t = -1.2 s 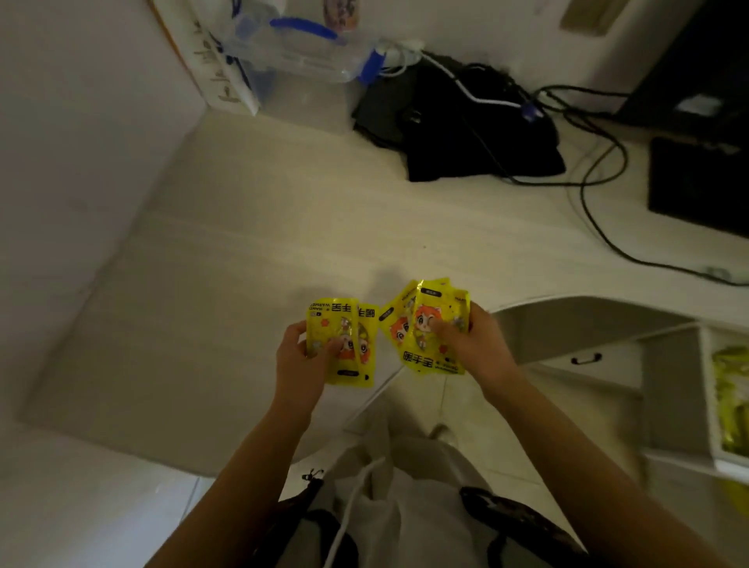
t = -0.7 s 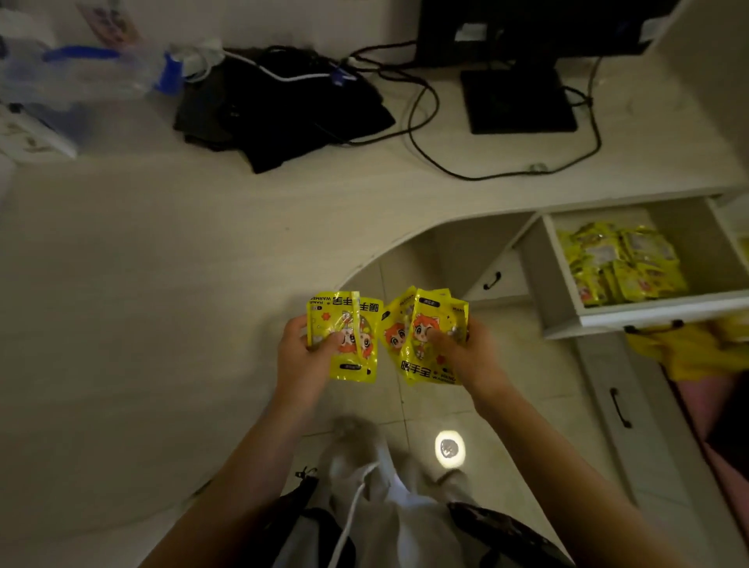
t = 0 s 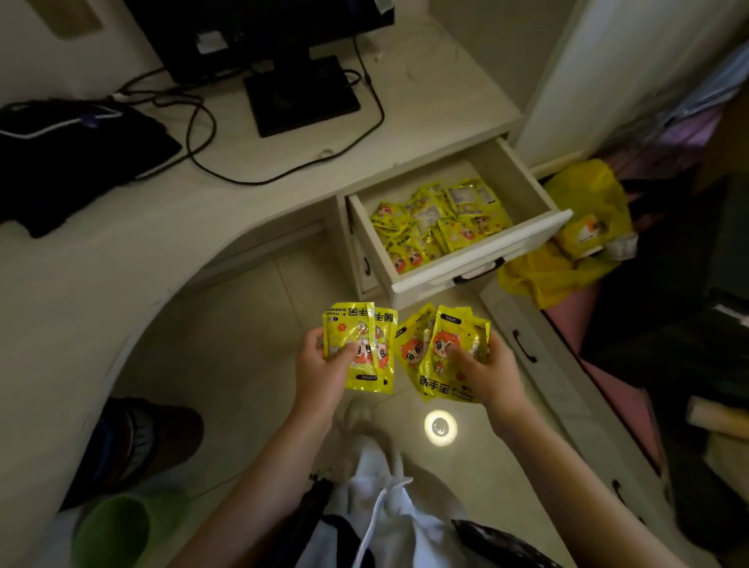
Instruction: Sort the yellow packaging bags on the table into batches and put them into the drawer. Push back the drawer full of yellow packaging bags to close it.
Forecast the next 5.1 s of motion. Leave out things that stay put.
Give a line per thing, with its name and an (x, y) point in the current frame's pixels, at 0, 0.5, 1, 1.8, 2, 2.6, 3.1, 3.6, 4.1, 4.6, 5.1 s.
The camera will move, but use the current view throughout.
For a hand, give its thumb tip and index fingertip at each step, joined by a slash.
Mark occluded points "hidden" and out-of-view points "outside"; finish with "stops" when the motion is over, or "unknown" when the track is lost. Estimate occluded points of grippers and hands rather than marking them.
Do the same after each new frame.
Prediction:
small stack of yellow packets: (360, 347) (421, 235) (442, 204) (440, 226) (440, 226) (445, 217) stops
fanned bunch of yellow packets: (444, 353) (504, 227) (514, 172) (483, 202) (484, 203) (495, 195) stops
white drawer with black handle: (451, 228) (451, 228) (451, 228) (451, 228) (451, 228) (451, 228) (451, 228) (447, 224) (445, 222) (441, 213) (435, 205)
left hand: (358, 343)/(344, 333) (415, 237)/(402, 228) (434, 212)/(419, 211) (431, 232)/(417, 236) (429, 234)/(419, 236) (428, 230)/(413, 231) (445, 259)/(446, 266) (434, 263)/(433, 269) (431, 257)/(429, 261) (423, 243)/(424, 244) (412, 219)/(414, 220)
right hand: (450, 344)/(457, 330) (507, 231)/(517, 224) (512, 179)/(517, 174) (482, 210)/(481, 205) (487, 208)/(483, 208) (508, 194)/(505, 200) (537, 222)/(531, 229) (529, 220)/(530, 225) (524, 222)/(525, 224) (514, 204)/(515, 206) (500, 180)/(498, 187)

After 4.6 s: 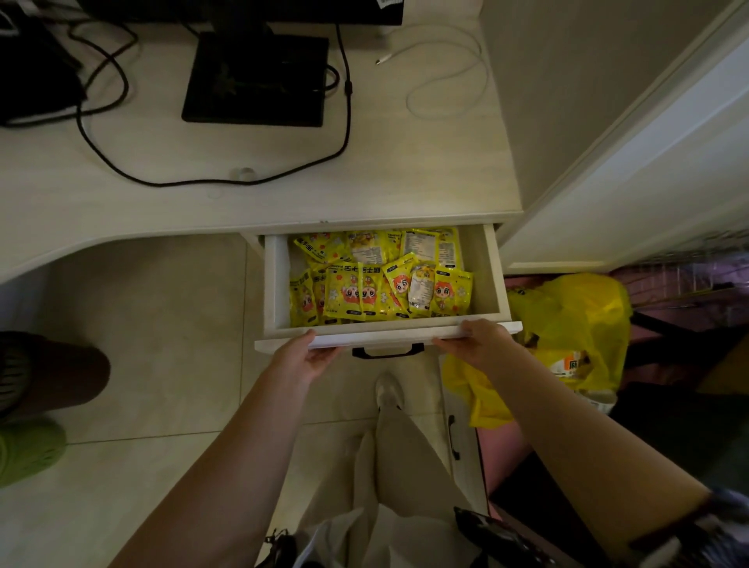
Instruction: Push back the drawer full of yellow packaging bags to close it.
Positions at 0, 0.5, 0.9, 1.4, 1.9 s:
white drawer with black handle: (386, 285) (384, 267) (381, 258) (380, 250) (381, 246)
left hand: (319, 333)/(320, 335) (319, 297)/(320, 300) (318, 266)/(320, 271) (323, 246)/(324, 245) (332, 238)/(330, 231)
right hand: (453, 328)/(459, 326) (452, 290)/(452, 291) (444, 261)/(447, 267) (437, 242)/(440, 241) (445, 243)/(439, 229)

